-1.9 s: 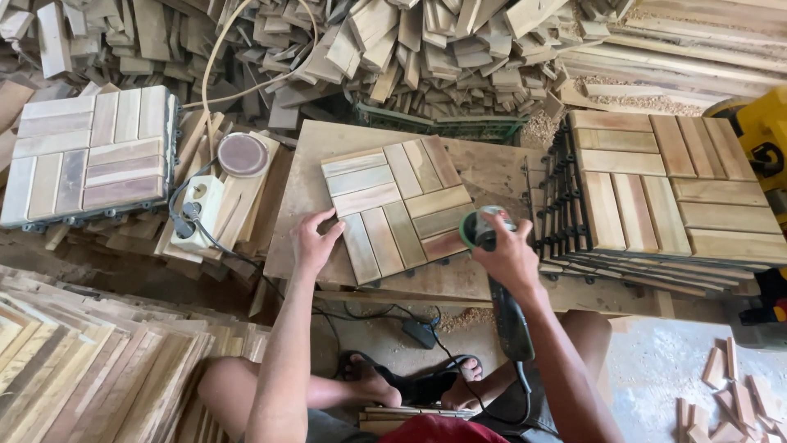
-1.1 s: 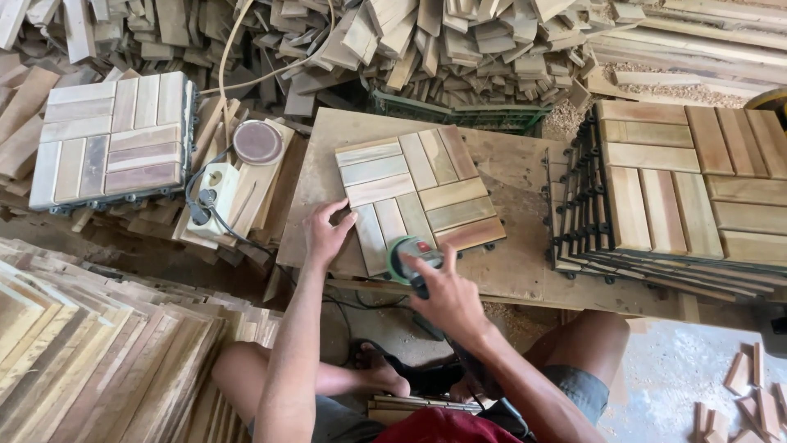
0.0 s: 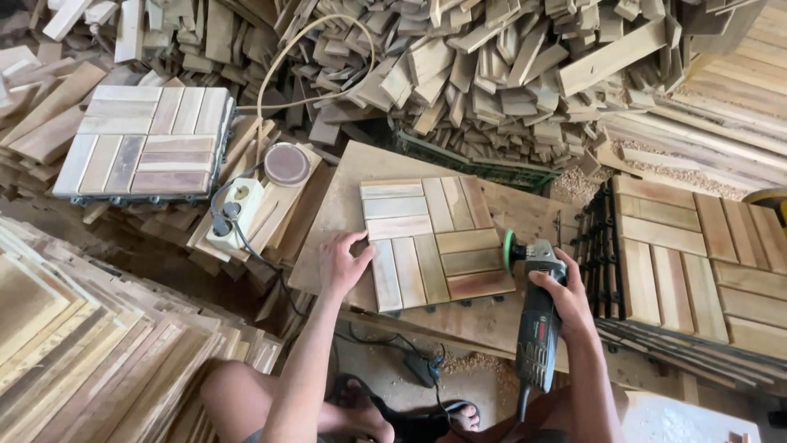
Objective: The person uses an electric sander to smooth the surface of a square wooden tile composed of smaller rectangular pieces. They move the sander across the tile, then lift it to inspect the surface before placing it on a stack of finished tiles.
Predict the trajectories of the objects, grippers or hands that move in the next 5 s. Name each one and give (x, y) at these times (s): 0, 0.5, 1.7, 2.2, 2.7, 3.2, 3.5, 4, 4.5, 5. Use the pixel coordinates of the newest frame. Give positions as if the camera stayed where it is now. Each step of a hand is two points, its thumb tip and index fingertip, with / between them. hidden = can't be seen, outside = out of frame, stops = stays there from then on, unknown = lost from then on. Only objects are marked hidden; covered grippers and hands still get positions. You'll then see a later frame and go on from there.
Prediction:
dark green electric sander: (537, 308) (545, 259) (543, 283) (544, 298) stops
pale square wooden slat tile: (434, 237) (435, 235) (437, 238) (430, 238) (391, 254) (384, 249) (382, 245) (376, 255) (388, 260) (383, 265)
left hand: (375, 247)/(368, 235) (376, 244)/(369, 233) (425, 318)/(391, 261) (382, 301)/(372, 263) (357, 302)/(314, 286) (354, 303)/(322, 282) (332, 297)/(318, 280) (318, 311)/(307, 301) (329, 275)/(319, 268) (320, 272)/(298, 251)
right hand: (527, 275)/(554, 251) (570, 262)/(531, 241) (542, 324)/(535, 330) (460, 294)/(494, 272) (458, 274)/(487, 252) (458, 291)/(469, 276) (437, 282)/(464, 264) (442, 308)/(463, 275) (409, 343)/(446, 309) (399, 364)/(430, 328)

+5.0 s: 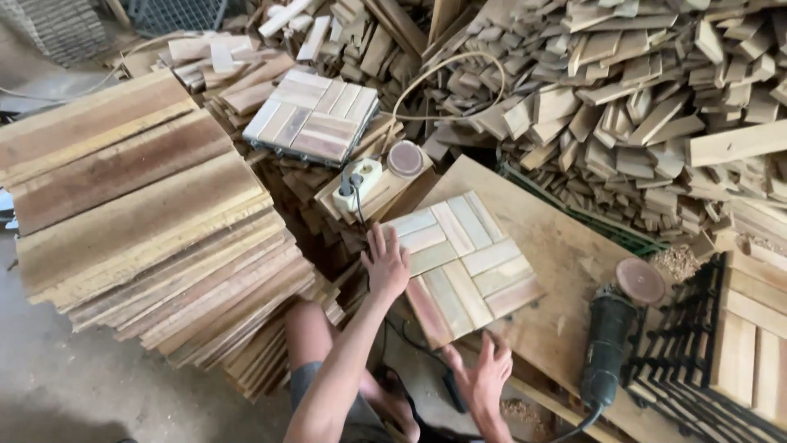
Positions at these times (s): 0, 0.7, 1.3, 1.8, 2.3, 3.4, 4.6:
pale square wooden slat tile: (459, 262) (449, 269) (443, 280) (445, 287) (435, 304) (353, 69) (352, 97)
left hand: (404, 249)/(392, 227) (397, 279)/(389, 286) (382, 275)/(372, 271) (392, 295)/(364, 276) (364, 300)/(359, 291) (302, 95)/(305, 103) (363, 143)/(352, 129)
right hand: (448, 352)/(485, 333) (494, 312)/(527, 297) (483, 355)/(512, 332) (498, 340)/(512, 337) (511, 354)/(504, 352) (414, 137)/(418, 157) (370, 174)/(383, 148)

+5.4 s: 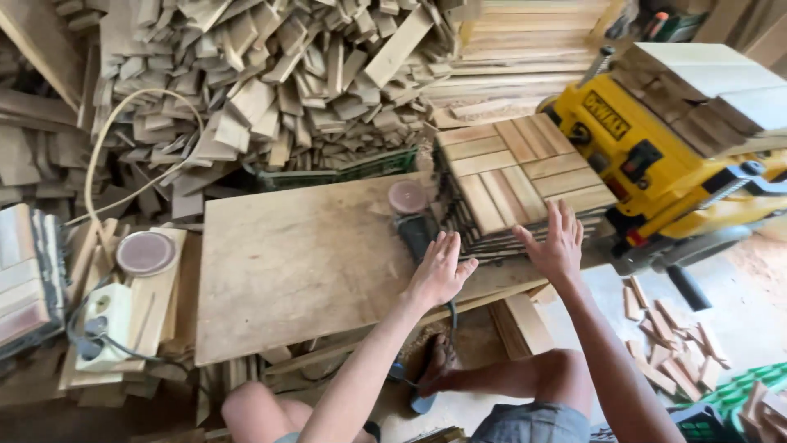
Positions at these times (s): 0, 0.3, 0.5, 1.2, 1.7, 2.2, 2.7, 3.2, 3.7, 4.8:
warm brown square wooden slat tile: (521, 167) (560, 197) (553, 197) (568, 273) (448, 289) (379, 295) (370, 265) (370, 264) (375, 256) (375, 244)
left hand: (479, 260)/(457, 235) (528, 263)/(493, 241) (514, 253)/(481, 240) (503, 279)/(489, 280) (387, 323)/(389, 328) (319, 312)/(325, 319) (344, 259)/(340, 250) (343, 284)/(313, 262) (332, 256)/(313, 246) (322, 266)/(312, 255)
right hand: (514, 232)/(549, 202) (618, 237)/(665, 230) (603, 252)/(642, 241) (652, 336)/(640, 333) (531, 334)/(517, 329) (445, 332)/(448, 332) (383, 345)/(382, 350) (423, 280)/(443, 264) (416, 322)/(438, 289) (391, 321)/(404, 280)

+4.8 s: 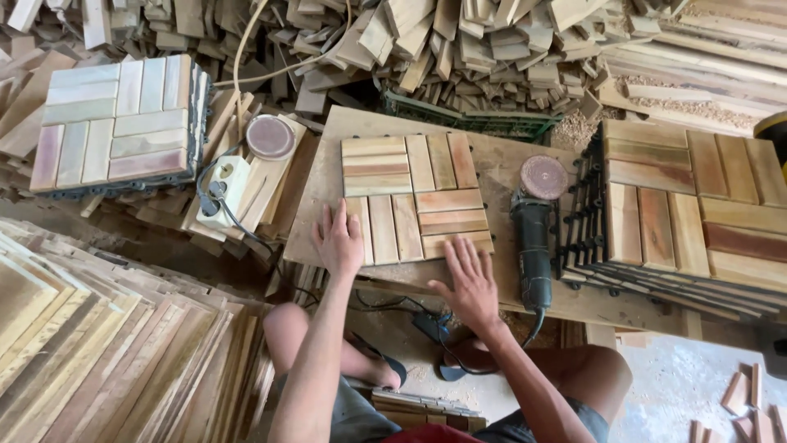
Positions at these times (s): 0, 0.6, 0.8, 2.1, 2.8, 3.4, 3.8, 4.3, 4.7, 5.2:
dark green electric sander: (535, 236) (536, 232) (537, 235) (530, 271) (527, 286) (511, 306) (505, 313) (515, 343) (535, 369) (527, 359)
left hand: (353, 216)/(342, 201) (380, 228)/(346, 201) (376, 226)/(347, 200) (480, 301)/(479, 279) (515, 309)/(507, 322) (520, 347)/(514, 350) (519, 360)/(512, 362) (519, 393)/(515, 372) (536, 408)/(529, 381) (535, 400)/(526, 377)
right hand: (426, 284)/(445, 241) (515, 256)/(549, 225) (516, 258)/(550, 226) (501, 300)/(539, 266) (507, 300)/(525, 294) (534, 276)/(487, 279) (524, 274)/(483, 274) (534, 298)/(502, 293) (519, 331)/(565, 272) (553, 290)/(549, 269)

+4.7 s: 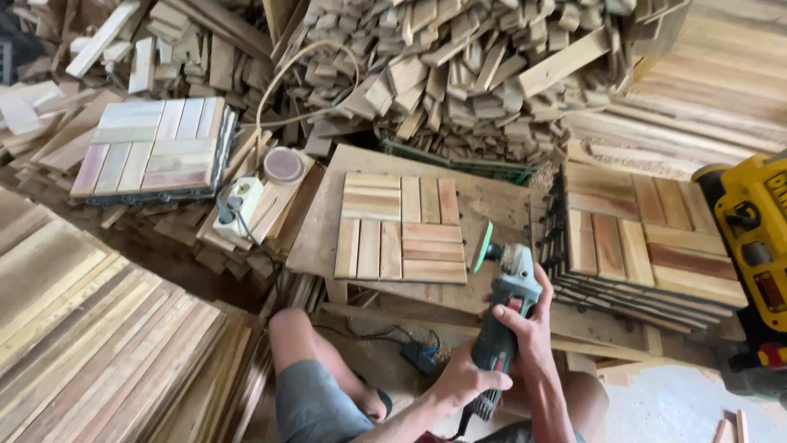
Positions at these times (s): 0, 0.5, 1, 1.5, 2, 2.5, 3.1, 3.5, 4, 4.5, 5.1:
dark green electric sander: (502, 320) (497, 320) (497, 317) (494, 315) (487, 292) (495, 288) (477, 290) (497, 288) (473, 287) (486, 288) (508, 288)
warm brown square wooden slat tile: (401, 225) (401, 225) (401, 225) (409, 222) (414, 216) stops
left hand: (509, 378)/(505, 362) (509, 375)/(503, 360) (468, 343)/(446, 327) (404, 290)/(384, 232) (390, 222)/(366, 203) (379, 219)/(367, 202) stops
right hand: (494, 311)/(532, 267) (522, 280)/(519, 266) (463, 305)/(498, 268) (458, 308)/(495, 266) (454, 286)/(485, 244) (472, 274)/(494, 230) (451, 281)/(465, 235) (476, 275)/(495, 231) (449, 277)/(459, 234) (465, 278)/(476, 234) (489, 273)/(504, 233)

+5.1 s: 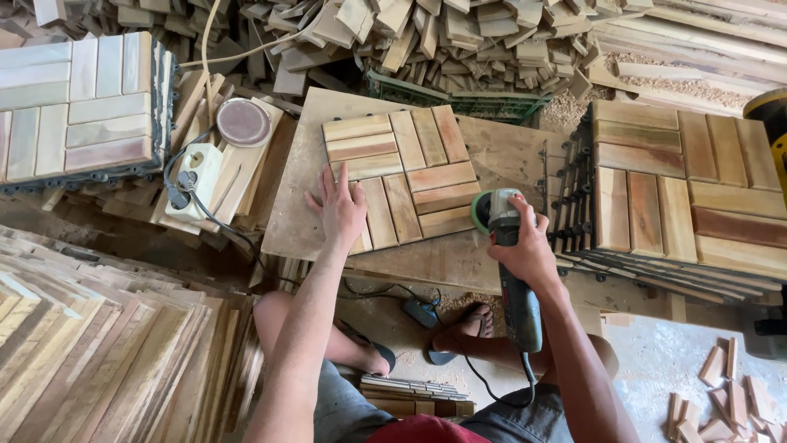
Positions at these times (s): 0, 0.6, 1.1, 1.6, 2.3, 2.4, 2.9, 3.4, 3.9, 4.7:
dark green electric sander: (514, 269) (462, 270) (505, 273) (500, 269) (512, 258) (510, 257) (505, 260) (501, 259) (480, 266) (483, 261)
right hand: (492, 253)/(511, 202) (427, 250)/(443, 206) (473, 246)/(491, 205) (474, 240)/(492, 201) (485, 229)/(503, 192) (485, 227)/(503, 191) (478, 232)/(493, 195) (473, 231)/(490, 192) (449, 242)/(459, 202) (452, 235)/(466, 196)

